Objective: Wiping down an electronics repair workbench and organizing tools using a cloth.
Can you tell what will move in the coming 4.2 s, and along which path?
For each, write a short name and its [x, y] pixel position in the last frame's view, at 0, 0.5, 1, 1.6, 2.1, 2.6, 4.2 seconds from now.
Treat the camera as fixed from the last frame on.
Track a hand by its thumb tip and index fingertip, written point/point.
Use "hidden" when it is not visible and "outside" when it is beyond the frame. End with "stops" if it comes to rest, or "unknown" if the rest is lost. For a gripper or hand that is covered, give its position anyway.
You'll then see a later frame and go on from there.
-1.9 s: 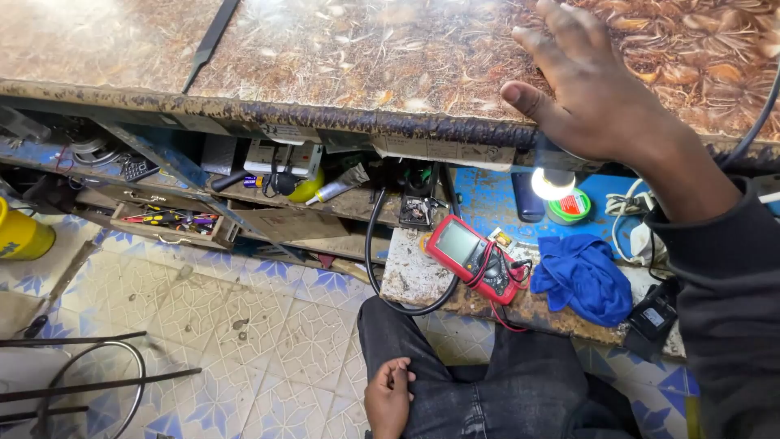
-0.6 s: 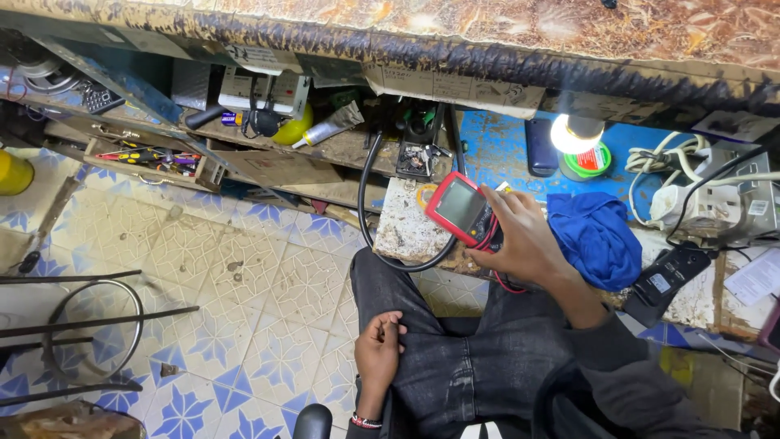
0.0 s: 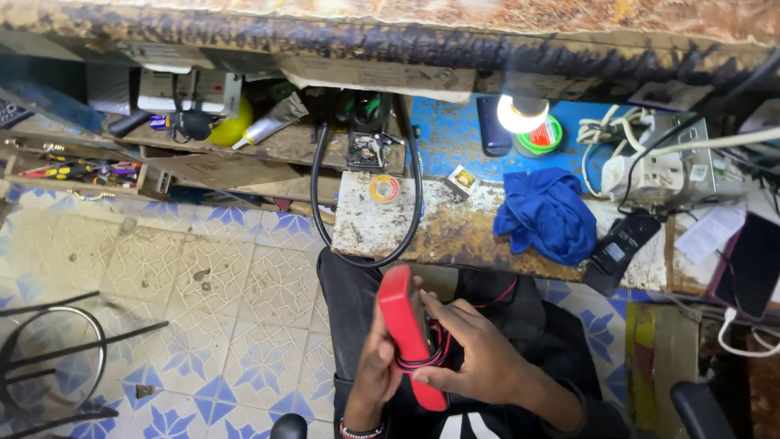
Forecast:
red multimeter with leads: [411, 338] [378, 360] [395, 320] [368, 314] [407, 336] [480, 320] outside
left hand: [385, 347]/[400, 277] [360, 337]/[390, 325] [358, 333]/[380, 312] [387, 323]/[377, 324] [388, 324]/[403, 303] [468, 324]/[486, 303] [319, 295]/[340, 287]
right hand: [417, 376]/[424, 291] [436, 345]/[427, 317] [396, 393]/[388, 348] [409, 380]/[400, 359] [419, 375]/[426, 317] [520, 357]/[483, 305] outside

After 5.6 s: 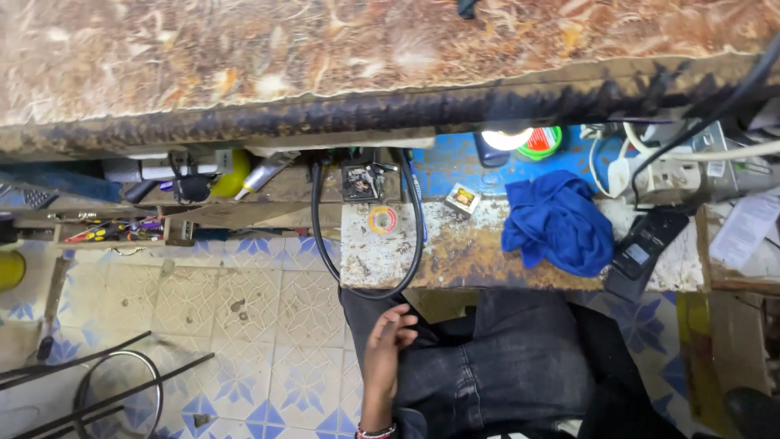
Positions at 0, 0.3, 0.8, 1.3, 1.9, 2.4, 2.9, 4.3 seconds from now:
small yellow and white box: [462, 199] [462, 199] [457, 199] [474, 230] [501, 262] [503, 259] stops
left hand: [396, 315]/[406, 308] [419, 338]/[421, 322] [372, 337]/[381, 330] [371, 335]/[380, 328] [371, 337]/[379, 331] [402, 260]/[396, 239] [403, 257]/[406, 232] [375, 319]/[378, 296]
right hand: [703, 330]/[701, 304] [472, 252]/[468, 216] [449, 220]/[452, 172] [463, 257]/[461, 205] [484, 268]/[482, 241] [478, 270]/[481, 244] [481, 269]/[478, 241] [495, 273]/[502, 245]

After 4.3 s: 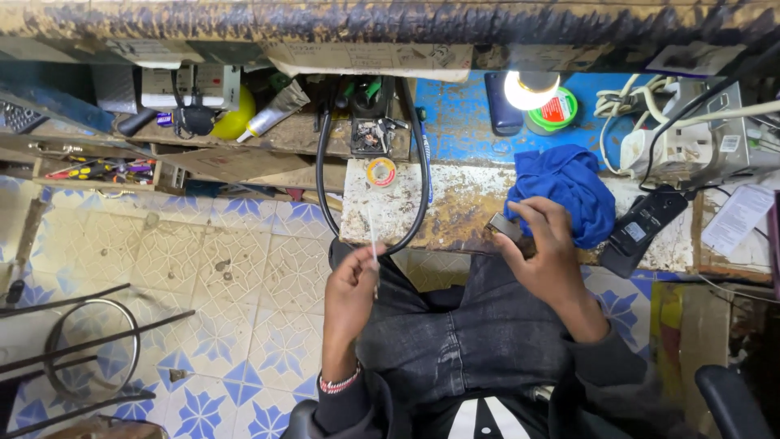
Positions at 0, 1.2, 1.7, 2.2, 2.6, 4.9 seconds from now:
thin silvery tool: [373, 250] outside hidden hidden hidden hidden
left hand: [374, 270]/[380, 249] [417, 277]/[428, 272] [419, 275]/[429, 271] [419, 271]/[432, 270] [413, 272]/[426, 270] [111, 180]/[111, 190]
right hand: [500, 234]/[511, 206] outside [743, 184]/[765, 163] [471, 251]/[468, 228] [431, 198]/[427, 161] unknown

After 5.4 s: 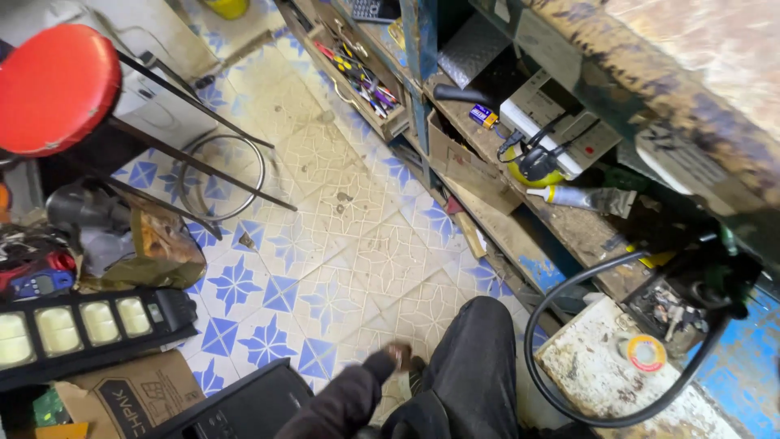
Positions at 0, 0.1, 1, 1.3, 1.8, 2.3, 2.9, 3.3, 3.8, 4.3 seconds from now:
solder spool with orange label: [646, 354] [646, 354] [646, 354] [646, 354] [629, 359] [589, 209] [579, 219] stops
left hand: [422, 358]/[411, 355] [411, 388]/[404, 384] [493, 431]/[498, 424] [565, 419]/[570, 406] [630, 375]/[617, 341] [572, 238]/[565, 205] [586, 428]/[587, 412] outside [555, 436]/outside [557, 438]/outside

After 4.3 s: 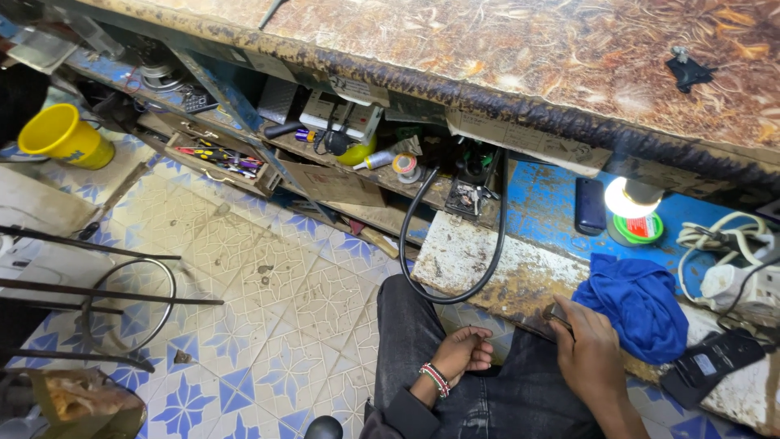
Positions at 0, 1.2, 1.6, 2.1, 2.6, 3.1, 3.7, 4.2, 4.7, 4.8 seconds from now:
small yellow and white box: [558, 320] [476, 375] [480, 365] stops
blue cloth: [633, 305] [633, 305] [630, 289] [599, 294] [549, 190] [533, 213] [555, 282] [536, 253] [522, 298] [510, 306]
left hand: [480, 331]/[491, 336] [484, 345]/[499, 361] [483, 334]/[500, 346] [484, 334]/[499, 347] [486, 334]/[501, 347] [488, 332]/[501, 345] [487, 338]/[499, 348] stops
right hand: [555, 324]/[558, 296] [544, 325]/[546, 307] [591, 315]/[616, 274] [601, 298]/[604, 271] [534, 196]/[549, 169] [524, 237]/[524, 208] [573, 283]/[558, 254] [527, 278]/[531, 248] [514, 327]/[516, 294] [507, 340]/[504, 307]

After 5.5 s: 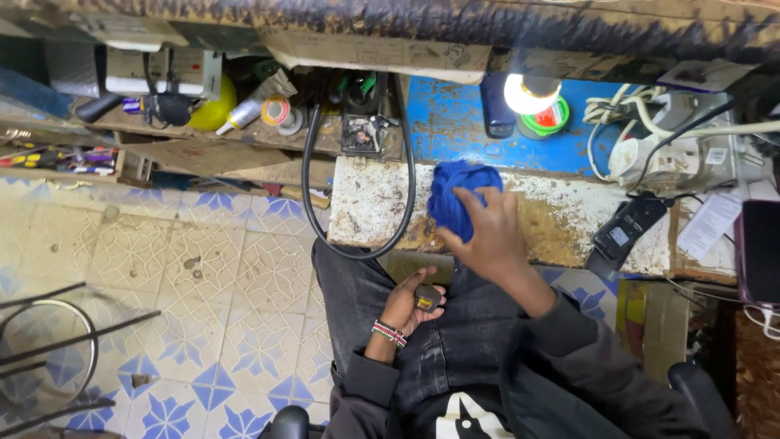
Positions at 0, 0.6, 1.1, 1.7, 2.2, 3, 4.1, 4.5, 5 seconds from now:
blue cloth: [462, 195] [481, 248] [529, 163] [536, 165] [540, 165] stops
right hand: [448, 233]/[456, 193] [483, 251]/[479, 208] [526, 185]/[540, 147] [504, 195]/[509, 194] [507, 192]/[512, 197] [506, 197]/[509, 197] [508, 195]/[510, 195] [513, 194]/[515, 197] [512, 198]/[516, 200]

